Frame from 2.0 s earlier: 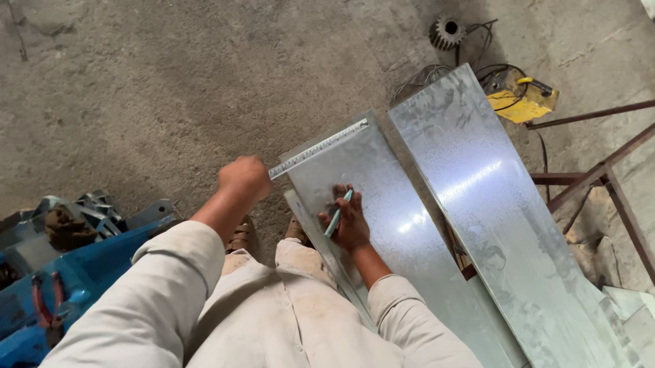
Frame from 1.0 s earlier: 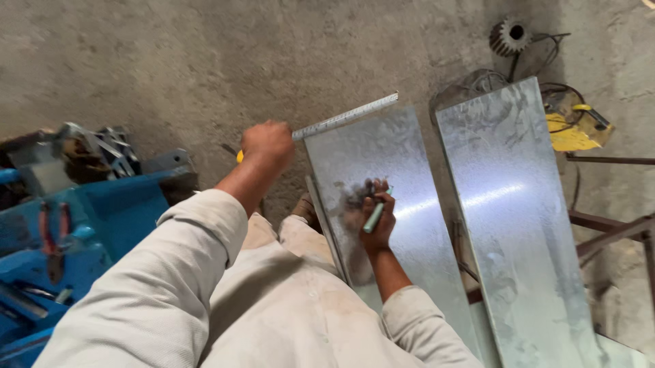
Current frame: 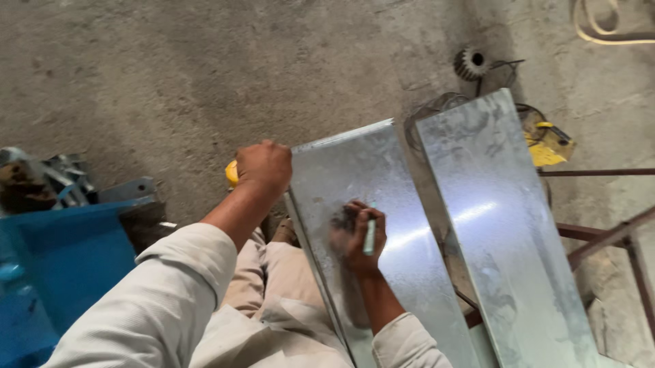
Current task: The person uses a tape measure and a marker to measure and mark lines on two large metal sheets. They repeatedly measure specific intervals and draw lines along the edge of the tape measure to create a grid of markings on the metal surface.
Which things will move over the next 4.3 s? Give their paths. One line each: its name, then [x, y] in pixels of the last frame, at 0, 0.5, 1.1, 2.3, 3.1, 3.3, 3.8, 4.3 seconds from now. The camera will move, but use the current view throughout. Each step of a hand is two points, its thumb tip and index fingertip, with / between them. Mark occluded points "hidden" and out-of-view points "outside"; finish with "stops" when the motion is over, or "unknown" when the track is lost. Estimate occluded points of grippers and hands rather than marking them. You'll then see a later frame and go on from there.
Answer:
yellow tape measure: [309, 147] [313, 146] [302, 141] [316, 143] [318, 141] [321, 142] [328, 140] [327, 140]
mint green marker: [369, 234] [331, 176] [333, 172] [334, 176] [339, 172] [341, 170] [335, 164] [333, 163]
left hand: [278, 161]/[277, 161] [278, 157]/[278, 159] [267, 156]/[266, 155] [288, 155]/[285, 150] [288, 155]/[285, 151] [290, 153]/[289, 149] stops
right hand: [362, 216]/[361, 209] [313, 154]/[308, 155] [316, 162]/[318, 156] [317, 164]/[318, 163] [321, 159]/[322, 158] [323, 158]/[329, 152] [315, 156]/[317, 149] [314, 156]/[317, 149]

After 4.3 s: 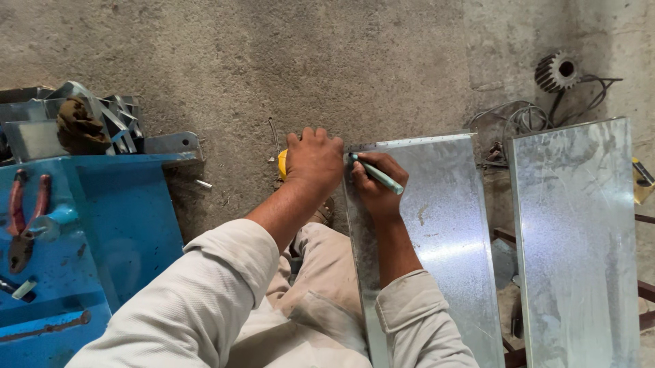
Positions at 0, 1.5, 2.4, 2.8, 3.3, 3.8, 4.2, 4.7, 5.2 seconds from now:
yellow tape measure: [372, 146] [376, 130] [372, 167] [368, 173] [316, 174] [301, 192] [299, 184] [308, 183] [328, 181]
mint green marker: [378, 174] [362, 226] [372, 274] [373, 278] [513, 271] [516, 267] [488, 303] [367, 325] [421, 291]
galvanized metal sheet: [428, 256] [449, 281] [476, 305] [479, 313] [458, 362] [458, 362] [458, 362] hidden hidden
galvanized metal sheet: [575, 245] [575, 245] [575, 245] [575, 245] [575, 245] outside outside [442, 336] [443, 292]
left hand: [335, 155]/[333, 151] [332, 157]/[342, 139] [335, 198]/[337, 167] [334, 197]/[337, 169] [286, 209]/[285, 195] [269, 225]/[267, 208] [266, 219]/[266, 203] [269, 223]/[270, 207] [284, 210]/[281, 198]
right hand: [358, 163]/[362, 156] [341, 219]/[361, 203] [360, 267]/[373, 257] [358, 271]/[372, 263] [497, 265]/[524, 258] [519, 267]/[521, 255] [482, 299]/[494, 284] [363, 324]/[362, 315] [404, 269]/[423, 271]

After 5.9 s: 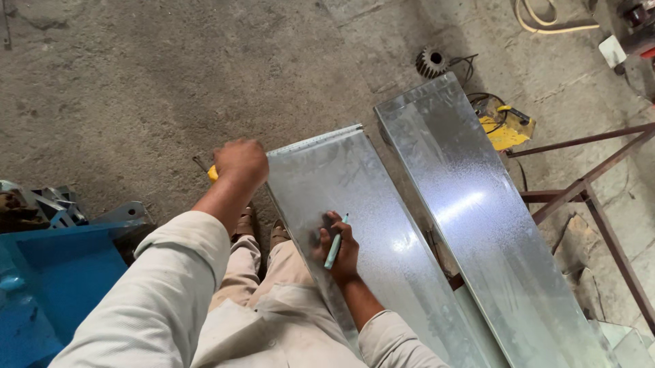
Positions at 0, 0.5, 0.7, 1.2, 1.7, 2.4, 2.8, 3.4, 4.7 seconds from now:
mint green marker: [336, 244] [337, 247] [337, 248] [321, 164] [301, 170] [295, 175] [297, 174] [300, 169] [307, 169]
right hand: [324, 230]/[333, 226] [324, 232]/[333, 229] [326, 233]/[333, 229] [301, 149]/[296, 152] [281, 167]/[284, 161] [270, 172]/[276, 167] [274, 171]/[279, 166] [278, 164]/[281, 159] [283, 163]/[288, 167]

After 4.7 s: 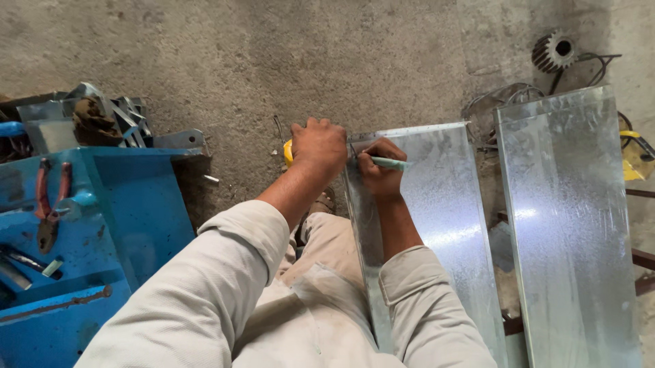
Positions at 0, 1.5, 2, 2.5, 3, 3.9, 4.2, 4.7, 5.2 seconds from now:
yellow tape measure: [372, 136] [352, 141] [323, 165] [328, 178] [323, 183] [309, 173] [309, 175] [305, 174] [335, 170]
mint green marker: [386, 162] [380, 219] [384, 212] [411, 214] [509, 217] [514, 203] [504, 206] [405, 243] [431, 224]
galvanized metal sheet: [430, 247] [445, 273] [463, 297] [454, 290] stops
galvanized metal sheet: [568, 233] [568, 233] [568, 233] [568, 233] [593, 290] [585, 284] [583, 288] [476, 298] [471, 289]
left hand: [335, 144]/[336, 141] [310, 167]/[310, 155] [284, 193]/[283, 183] [292, 205]/[292, 192] [286, 210]/[289, 197] [276, 202]/[275, 191] [273, 203]/[273, 191] [268, 205]/[268, 195] [294, 193]/[294, 177]
right hand: [363, 150]/[366, 155] [364, 220]/[376, 205] [368, 219]/[381, 198] [399, 205]/[417, 194] [513, 217]/[514, 205] [485, 201]/[532, 186] [508, 203]/[511, 191] [401, 241]/[407, 221] [418, 216]/[442, 209]

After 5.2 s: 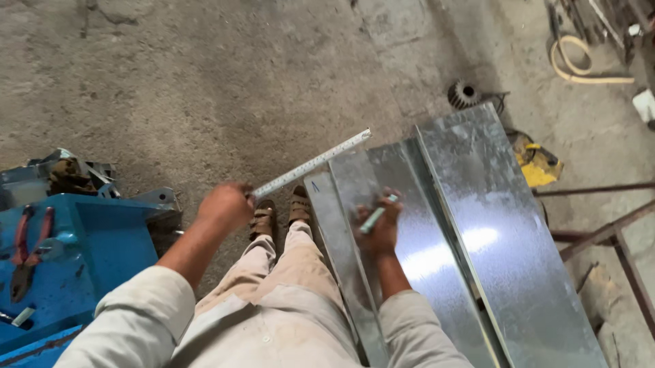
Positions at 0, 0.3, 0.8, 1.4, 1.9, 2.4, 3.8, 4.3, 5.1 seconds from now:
yellow tape measure: [288, 178] [307, 160] [322, 145] [322, 144] [323, 142] [328, 145] [326, 147] [327, 145] [331, 143]
mint green marker: [377, 215] [351, 214] [353, 214] [359, 214] [376, 206] [363, 203] [356, 197] [360, 186] [335, 164]
galvanized metal sheet: [411, 261] [397, 253] [390, 236] stops
left hand: [253, 201]/[253, 189] [267, 176]/[265, 169] [293, 150]/[294, 148] [292, 150]/[292, 151] [288, 153]/[294, 151] [299, 151]/[301, 151] [295, 159]/[297, 157] [296, 154]/[298, 154] [312, 162]/[300, 155]
right hand: [364, 210]/[383, 201] [333, 210]/[352, 201] [340, 202]/[354, 199] [345, 199]/[355, 198] [369, 192]/[369, 188] [355, 186]/[355, 182] [348, 181]/[351, 178] [350, 168]/[341, 169] [316, 157]/[317, 151]

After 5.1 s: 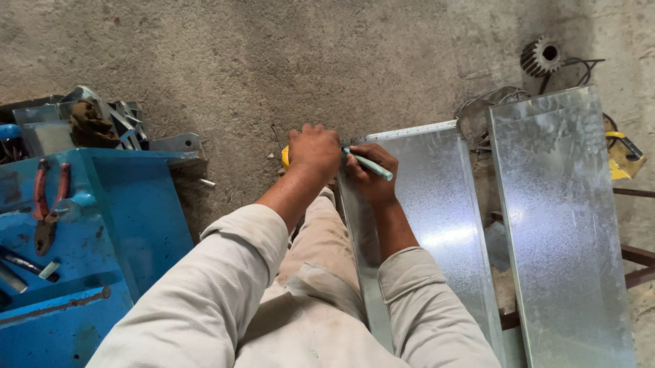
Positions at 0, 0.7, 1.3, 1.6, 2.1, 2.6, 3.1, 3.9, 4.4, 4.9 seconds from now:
yellow tape measure: [367, 138] [367, 139] [364, 138] [369, 133] [375, 156] [375, 153] [279, 173] [303, 177] [280, 177] [270, 172]
mint green marker: [369, 165] [370, 164] [385, 182] [365, 227] [375, 234] [384, 236] [539, 218] [479, 234] [437, 258] [364, 247]
galvanized metal sheet: [424, 247] [424, 247] [424, 247] [424, 251] [437, 247] [439, 252] [417, 261] stops
galvanized metal sheet: [561, 230] [561, 230] [561, 230] [561, 230] [561, 230] [561, 230] [561, 230] [562, 276] [525, 284] [430, 274]
left hand: [343, 157]/[331, 146] [338, 150]/[330, 145] [329, 146]/[330, 145] [322, 152]/[328, 144] [335, 160]/[331, 155] [337, 166]/[341, 149] [255, 199]/[256, 191] [263, 201]/[268, 188] [246, 205]/[248, 192] [236, 204]/[239, 190]
right hand: [349, 155]/[352, 147] [349, 152]/[352, 148] [371, 166]/[374, 154] [342, 227]/[362, 207] [359, 233]/[373, 218] [367, 235]/[383, 221] [520, 204]/[561, 199] [477, 232]/[481, 219] [433, 260]/[431, 247] [364, 255]/[357, 239]

